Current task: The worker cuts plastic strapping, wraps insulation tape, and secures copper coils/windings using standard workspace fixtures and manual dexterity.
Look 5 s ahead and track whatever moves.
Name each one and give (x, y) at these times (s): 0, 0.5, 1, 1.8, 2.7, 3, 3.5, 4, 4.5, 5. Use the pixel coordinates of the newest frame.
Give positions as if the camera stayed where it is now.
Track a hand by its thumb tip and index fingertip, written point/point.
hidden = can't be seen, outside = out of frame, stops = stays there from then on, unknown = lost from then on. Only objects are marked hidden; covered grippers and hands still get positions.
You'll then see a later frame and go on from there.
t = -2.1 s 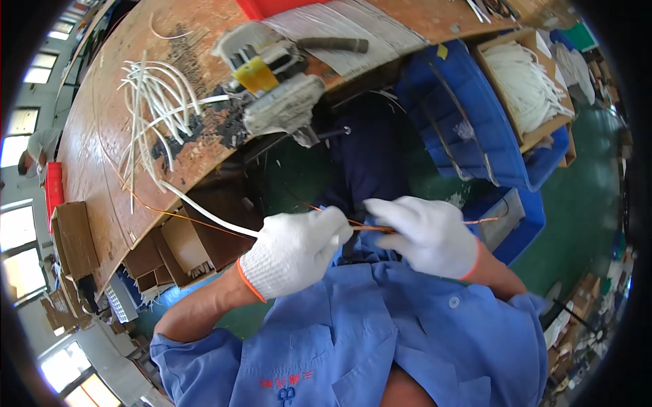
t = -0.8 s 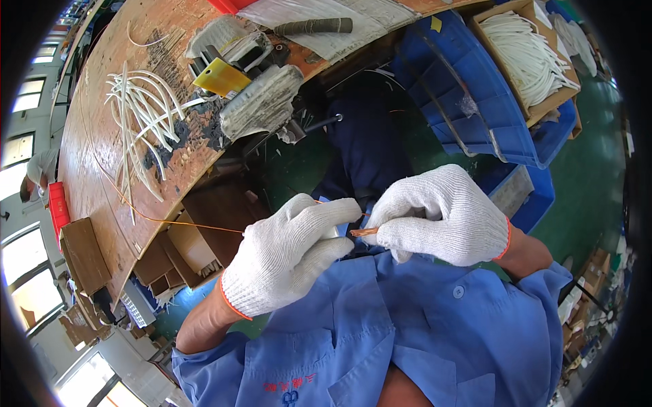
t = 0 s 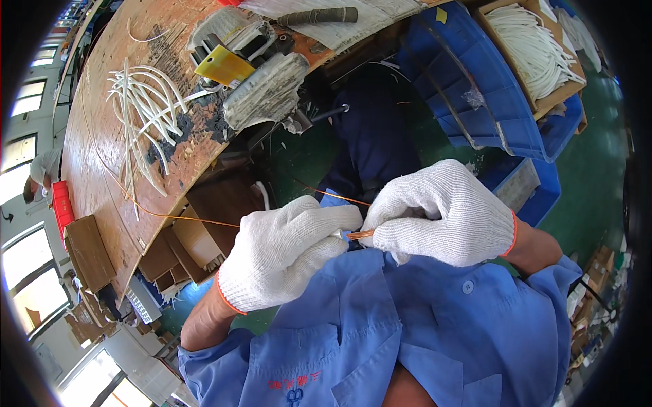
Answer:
copper wire bundle: (361, 235) (359, 240) (359, 239) (357, 231) (361, 242) (356, 237) (354, 227) (355, 236) (351, 232) (345, 233)
long white insulation sleeve: (265, 197) (249, 199) (237, 196) (247, 215) (340, 253) (249, 224) (248, 221) (287, 216) (281, 216) (329, 238)
left hand: (341, 249)/(350, 219) (336, 250)/(352, 219) (326, 251)/(347, 215) (336, 246)/(341, 217) (341, 266)/(355, 253) (350, 255)/(330, 247) (342, 243)/(322, 238) (345, 249)/(334, 241) (337, 241)/(347, 228) (326, 239)/(329, 258)
right hand: (376, 239)/(370, 239) (375, 247)/(372, 243) (378, 244)/(374, 239) (366, 243)/(361, 222) (380, 241)/(368, 236) (369, 237)/(369, 230) (387, 227)/(379, 219) (385, 232)/(381, 231) (377, 228)/(371, 226) (377, 227)/(369, 226)

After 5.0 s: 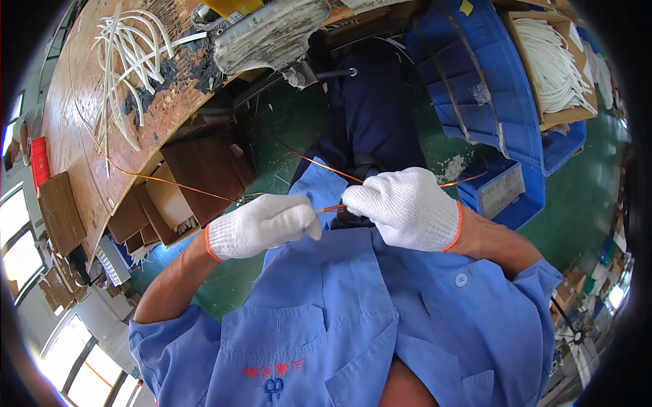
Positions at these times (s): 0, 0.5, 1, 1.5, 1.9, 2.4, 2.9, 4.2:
copper wire bundle: (333, 209) (337, 212) (376, 200) (373, 183) (364, 198) (364, 191) (359, 193) (382, 191)
long white insulation sleeve: (315, 213) (323, 216) (274, 161) (360, 184) (286, 157) (278, 154) (250, 153) (303, 138)
left hand: (313, 214)/(312, 234) (317, 232)/(317, 234) (366, 212)/(344, 198) (353, 197)/(355, 198) (349, 205)/(349, 192) (356, 200)/(350, 185) (342, 200)/(329, 192) (375, 196)/(361, 184)
right hand: (369, 207)/(361, 205) (369, 212)/(357, 204) (386, 209)/(384, 207) (404, 181)/(401, 178) (377, 202)/(371, 200) (375, 197)/(378, 193) (376, 194)/(377, 193) (389, 195)/(387, 191)

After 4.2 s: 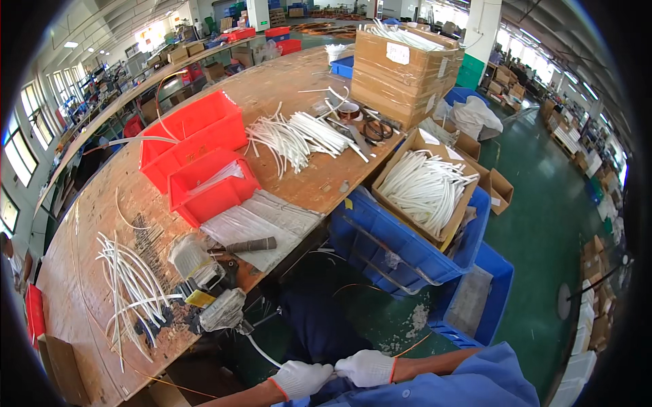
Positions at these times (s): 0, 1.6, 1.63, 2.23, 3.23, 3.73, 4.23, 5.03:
copper wire bundle: (335, 372) (359, 352) (365, 350) (364, 346) (311, 339) (199, 291) (207, 284) (214, 298)
long white insulation sleeve: (267, 356) (284, 346) (282, 348) (266, 357) (304, 345) (200, 306) (231, 342) (239, 344)
left hand: (332, 377)/(319, 374) (334, 356)/(332, 349) (332, 355)/(330, 349) (326, 355)/(323, 352) (300, 361)/(300, 352) (208, 319)/(200, 312) (217, 318)/(203, 300) (228, 314)/(209, 300)
right hand: (341, 373)/(339, 371) (383, 353)/(382, 351) (392, 349)/(390, 347) (375, 342)/(374, 346) (323, 335)/(313, 329) (216, 282)/(216, 277) (228, 291)/(226, 286) (247, 164)/(250, 164)

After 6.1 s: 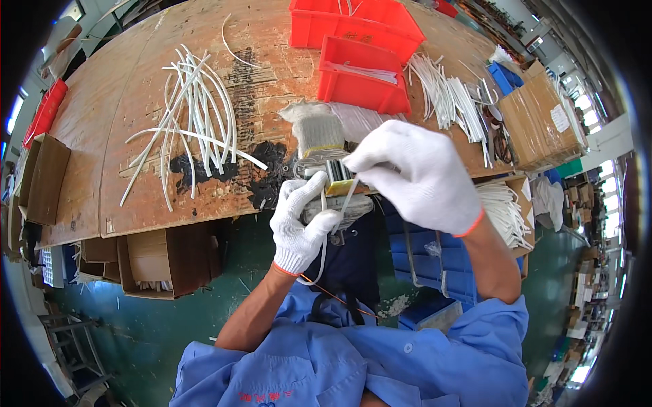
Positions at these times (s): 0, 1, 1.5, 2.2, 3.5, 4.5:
copper wire bundle: (326, 175) (399, 182) (335, 188) (327, 187) (332, 189) hidden
long white insulation sleeve: (324, 244) (326, 193) (325, 202) stops
left hand: (335, 211)/(321, 177) (341, 210)/(325, 182) (335, 208)/(320, 173) (333, 201)/(303, 167) (351, 202)/(330, 173) (358, 209)/(335, 185)
right hand: (365, 172)/(362, 166) (314, 243)/(321, 226) (362, 163)/(366, 168) (341, 157)/(358, 167) (365, 168)/(376, 183) (303, 195)/(309, 178)

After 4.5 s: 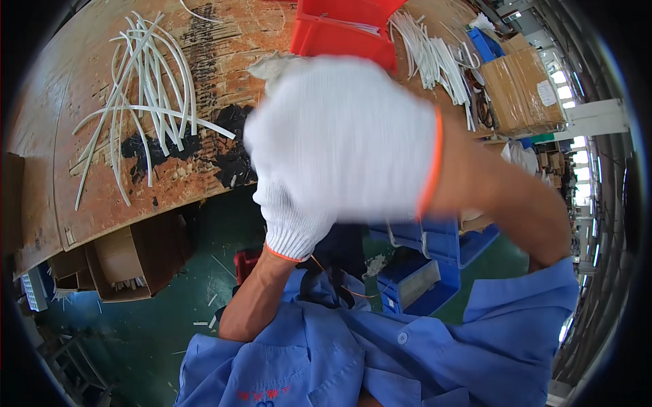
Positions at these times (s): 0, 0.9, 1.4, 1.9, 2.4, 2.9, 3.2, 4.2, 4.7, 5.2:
copper wire bundle: hidden (322, 159) (326, 161) (321, 157) (329, 159) (332, 158) (333, 158) (330, 160) (329, 162) (338, 160)
left hand: (352, 180)/(323, 152) (355, 170)/(330, 140) (356, 171)/(328, 136) (352, 167)/(325, 136) (351, 164)/(324, 140) (342, 173)/(304, 144) (348, 166)/(310, 139) (337, 168)/(297, 149) (339, 165)/(310, 146) (347, 178)/(320, 146)
right hand: (291, 169)/(297, 147) (330, 115)/(353, 132) (317, 231)/(326, 212) (373, 160)/(377, 171) (297, 123)/(296, 103) (279, 206)/(285, 188) (368, 161)/(367, 161) (266, 162)/(271, 140) (316, 245)/(313, 230) (364, 249)/(363, 240)

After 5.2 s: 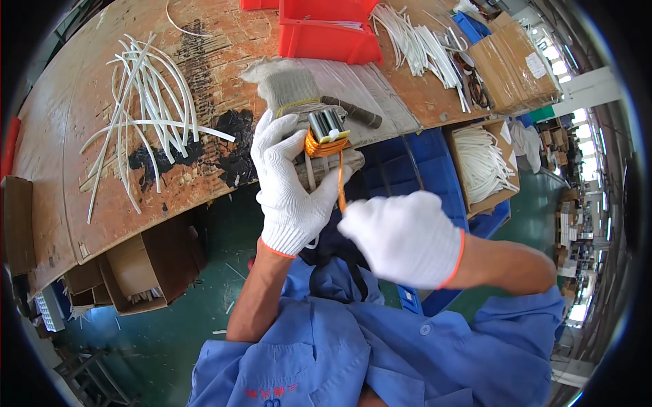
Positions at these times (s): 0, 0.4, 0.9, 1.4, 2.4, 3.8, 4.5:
copper wire bundle: (325, 148) (308, 149) (307, 147) (322, 150) hidden (311, 150) (298, 162)
left hand: (338, 165)/(305, 136) (315, 156)/(280, 135) (326, 160)/(286, 133) (338, 161)/(304, 127) (335, 161)/(294, 136) (338, 154)/(298, 123) (364, 263)/(382, 251)
right hand: (362, 231)/(360, 222) (286, 124)/(303, 114) (301, 205)/(301, 177) (374, 170)/(380, 162) (274, 164)/(276, 143) (304, 111)/(314, 104) (417, 221)/(396, 220)

